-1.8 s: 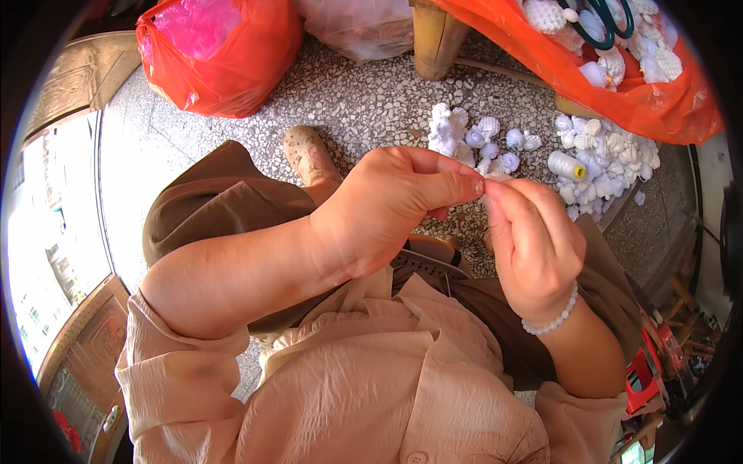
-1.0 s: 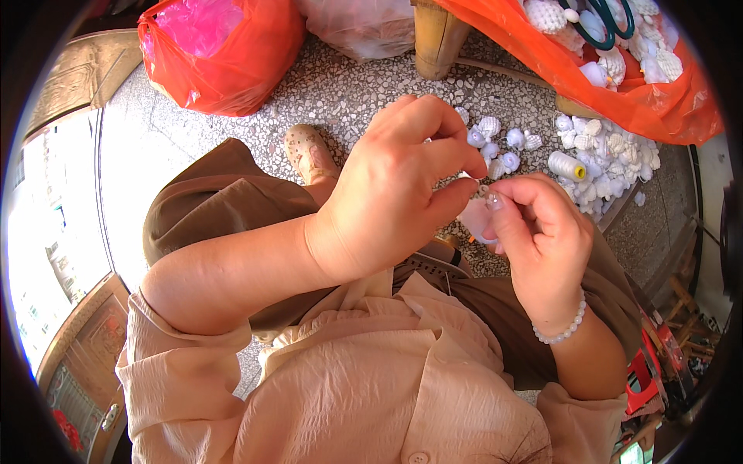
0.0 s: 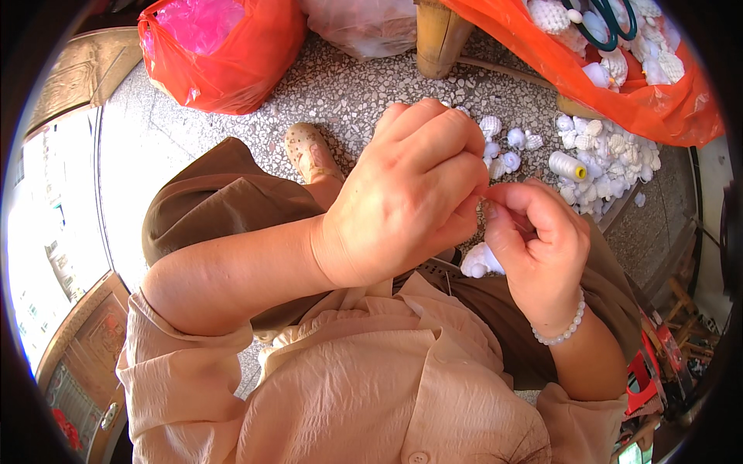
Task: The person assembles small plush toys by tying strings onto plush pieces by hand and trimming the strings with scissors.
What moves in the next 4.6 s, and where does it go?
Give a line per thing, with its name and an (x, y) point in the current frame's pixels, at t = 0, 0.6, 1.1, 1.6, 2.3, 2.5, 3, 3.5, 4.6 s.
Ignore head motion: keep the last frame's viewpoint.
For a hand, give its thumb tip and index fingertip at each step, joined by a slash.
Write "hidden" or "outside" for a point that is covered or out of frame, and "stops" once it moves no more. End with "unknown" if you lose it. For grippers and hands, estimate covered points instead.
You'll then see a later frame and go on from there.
white plush toy with string: (481, 262) (478, 246) (483, 250) (512, 255) (509, 227) (649, 152) hidden hidden hidden
tangled bunch of white plush toys: (456, 131) (456, 131) (456, 131) (456, 131) (456, 131) (456, 131) (456, 131) (436, 110) (369, 169)
left hand: (455, 193)/(469, 181) (445, 176)/(468, 158) (451, 195)/(477, 177) (428, 132)/(443, 93) (472, 252)/(471, 245) (445, 208)/(448, 196) (432, 147)/(430, 137) (434, 145)/(431, 140) (476, 243)/(491, 185)
right hand: (491, 207)/(497, 199) (506, 188)/(490, 185) (498, 198)/(479, 190) (576, 179)/(561, 176) (517, 197)/(513, 209) (609, 166)/(611, 164) (463, 161)/(470, 149) (448, 149)/(455, 143) (504, 166)/(488, 168)

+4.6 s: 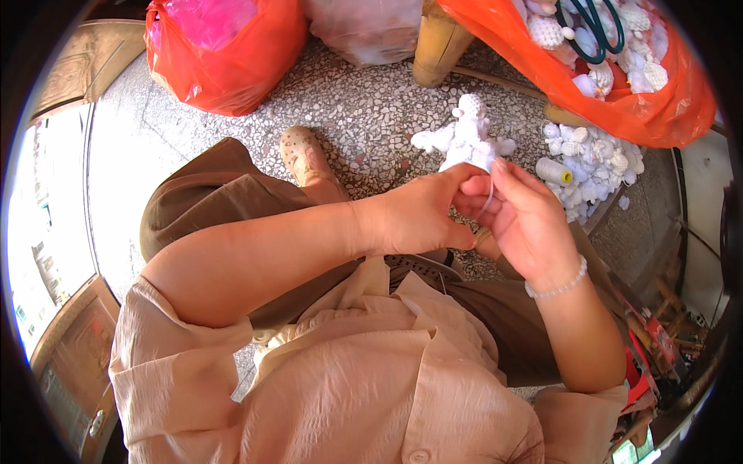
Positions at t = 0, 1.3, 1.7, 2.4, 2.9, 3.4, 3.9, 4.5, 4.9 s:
white plush toy with string: (470, 148) (504, 152) (528, 202) (501, 86) (517, 59) (467, 44) (475, 53) (507, 105) (560, 143)
tangled bunch of white plush toys: (453, 135) hidden hidden (478, 168) (457, 149) (440, 134) stops
left hand: (475, 238)/(487, 185) (474, 191)/(500, 164) (509, 195)/(517, 178) (470, 103)/(474, 118) (484, 85)/(517, 129) (445, 67)/(483, 94) (448, 80)/(482, 103) (469, 120)/(482, 142) (477, 153)/(479, 169)
right hand: (500, 166)/(484, 169) (526, 198)/(519, 203) (583, 153)/(543, 133) (492, 177)/(479, 179) (495, 178)/(487, 124) (489, 158)/(473, 140) (487, 164)/(470, 176) (498, 146)/(497, 105) (569, 137)/(535, 122)

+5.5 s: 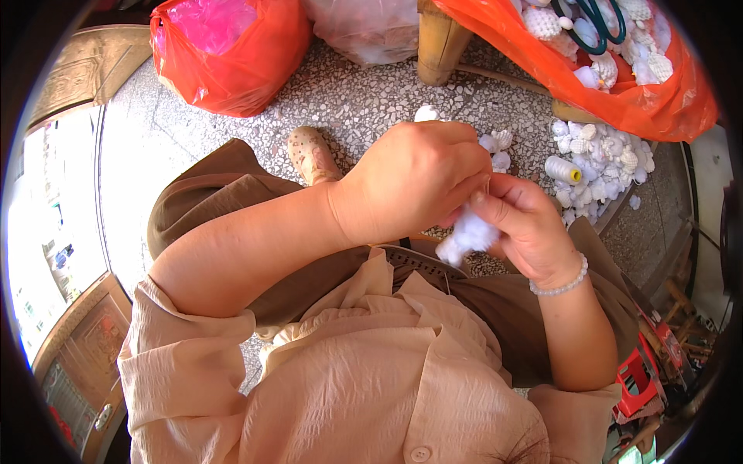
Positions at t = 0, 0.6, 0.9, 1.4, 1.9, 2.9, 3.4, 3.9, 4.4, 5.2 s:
white plush toy with string: (468, 235) (486, 261) (461, 273) (462, 238) (404, 236) (404, 232) (376, 233) hidden hidden (382, 204)
teal-handled scissors: (591, 21) (591, 21) (591, 21) (591, 21) (591, 21) (591, 21) (591, 21) (591, 21) outside (557, 222)
left hand: (468, 179)/(474, 174) (448, 197)/(463, 217) (447, 163)/(463, 169) (453, 157)/(466, 166) (462, 185)/(445, 153) (472, 179)/(469, 165) (453, 196)/(454, 203) (445, 182)/(440, 189) (437, 188)/(429, 193) (442, 153)/(445, 164)
right hand: (478, 187)/(458, 193) (475, 211)/(459, 230) (452, 233)/(447, 238) (445, 239)/(457, 212) (465, 194)/(446, 180) (474, 197)/(472, 193) (480, 187)/(469, 180) (493, 133)/(484, 122) (586, 7)/outside (591, 258)/(521, 231)

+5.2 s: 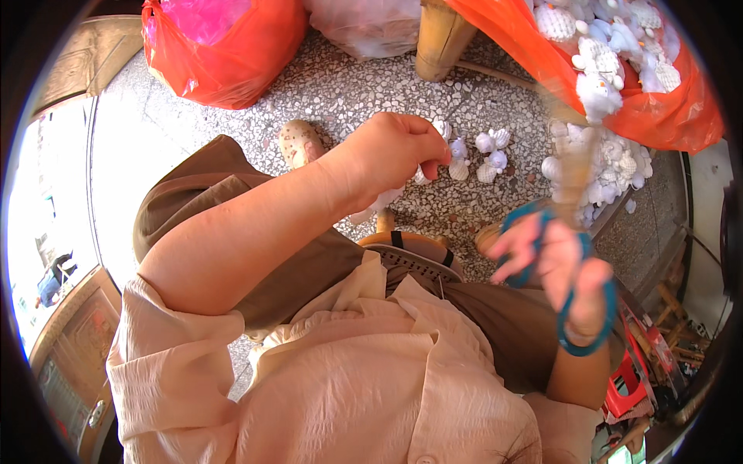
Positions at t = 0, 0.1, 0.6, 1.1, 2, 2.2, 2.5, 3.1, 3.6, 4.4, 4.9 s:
white plush toy with string: (377, 203) (377, 200) hidden hidden (425, 202) (429, 217) (436, 249) hidden hidden (477, 267) (499, 215)
teal-handled scissors: (562, 232) (495, 237) (495, 232) (536, 214) (605, 87) (614, 61) stops
left hand: (443, 153)/(445, 163) (438, 145)/(441, 156) (457, 151)/(457, 162) (467, 154)/(472, 168) (464, 167)/(464, 175) (483, 183)/(485, 193) (490, 219)/(491, 230) (496, 220)/(504, 229) (477, 239)/(492, 245) (457, 246)/(485, 247) (482, 234)/(485, 232)
right hand: (596, 273)/(523, 238) (525, 255)/(477, 265) (538, 247)/(473, 269) (520, 238)/(516, 235) (592, 57)/(596, 32) (521, 176)/(512, 158) (505, 221)/(512, 209) (529, 210)/(511, 211) (505, 225)/(497, 233) (504, 225)/(487, 238) (501, 224)/(503, 225)

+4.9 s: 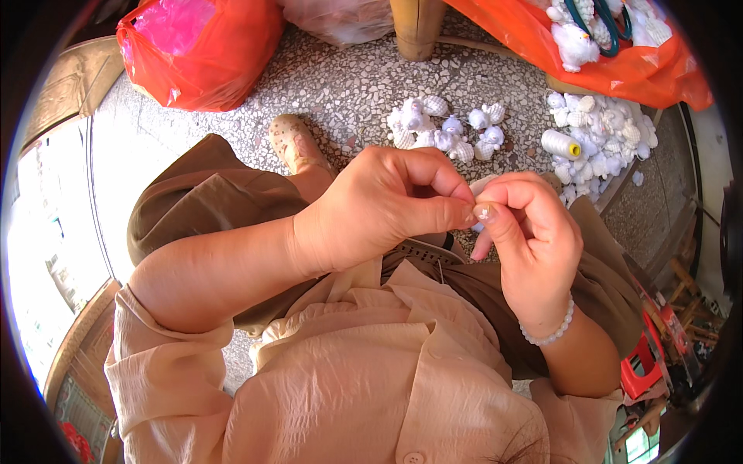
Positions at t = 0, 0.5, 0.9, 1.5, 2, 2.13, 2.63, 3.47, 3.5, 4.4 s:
white plush toy with string: (481, 191) (474, 189) (477, 185) (462, 218) (461, 225) (463, 224) (458, 224) (494, 255) (511, 242) hidden
left hand: (464, 214)/(467, 212) (459, 200)/(465, 202) (457, 203)/(462, 203) (455, 203)/(456, 203) (452, 205)/(457, 200) (453, 208)/(456, 203) (449, 204)/(451, 204) (446, 200)/(444, 201) (440, 189)/(439, 190) (399, 141)/(416, 122)
right hand: (483, 201)/(486, 202) (484, 208)/(485, 194) (483, 211)/(485, 196) (477, 206)/(481, 193) (478, 208)/(483, 198) (478, 208)/(483, 198) (475, 213)/(475, 198) (480, 210)/(481, 199) (502, 194)/(503, 181) (443, 132)/(446, 133)

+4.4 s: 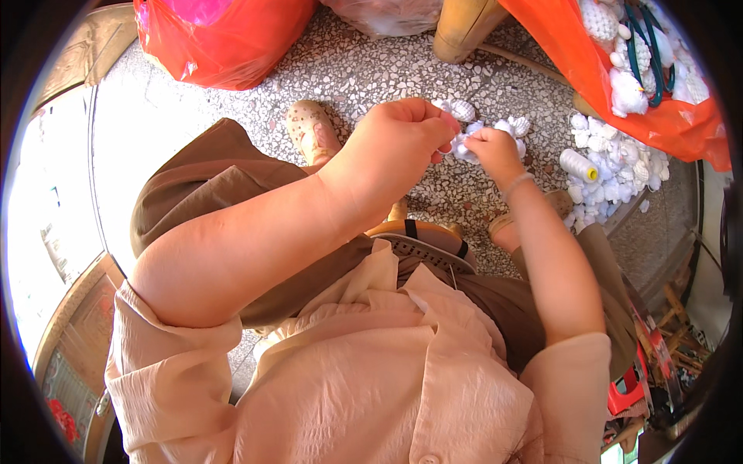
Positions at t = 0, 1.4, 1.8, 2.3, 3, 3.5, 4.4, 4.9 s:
white plush toy with string: (464, 148) (439, 235) (417, 251) (412, 234) (413, 203) (416, 226) (495, 185) (458, 203)
white plush toy with string: hidden (535, 216) (559, 215) (572, 234) (557, 223) (559, 228) (583, 230) (575, 250)
left hand: (442, 154)/(461, 136) (497, 208)/(506, 197) (502, 233)/(502, 239) (474, 237)/(487, 223) (461, 152)/(460, 171) (494, 188)/(481, 205) (493, 229)/(522, 162) (499, 163)/(525, 150)
right hand: (466, 138)/(468, 139) (520, 220)/(526, 182) (529, 232)/(548, 186) (546, 234)/(552, 225) (531, 217)/(529, 214) (531, 223)/(532, 217) (627, 203)/(591, 197) (613, 231)/(588, 228)

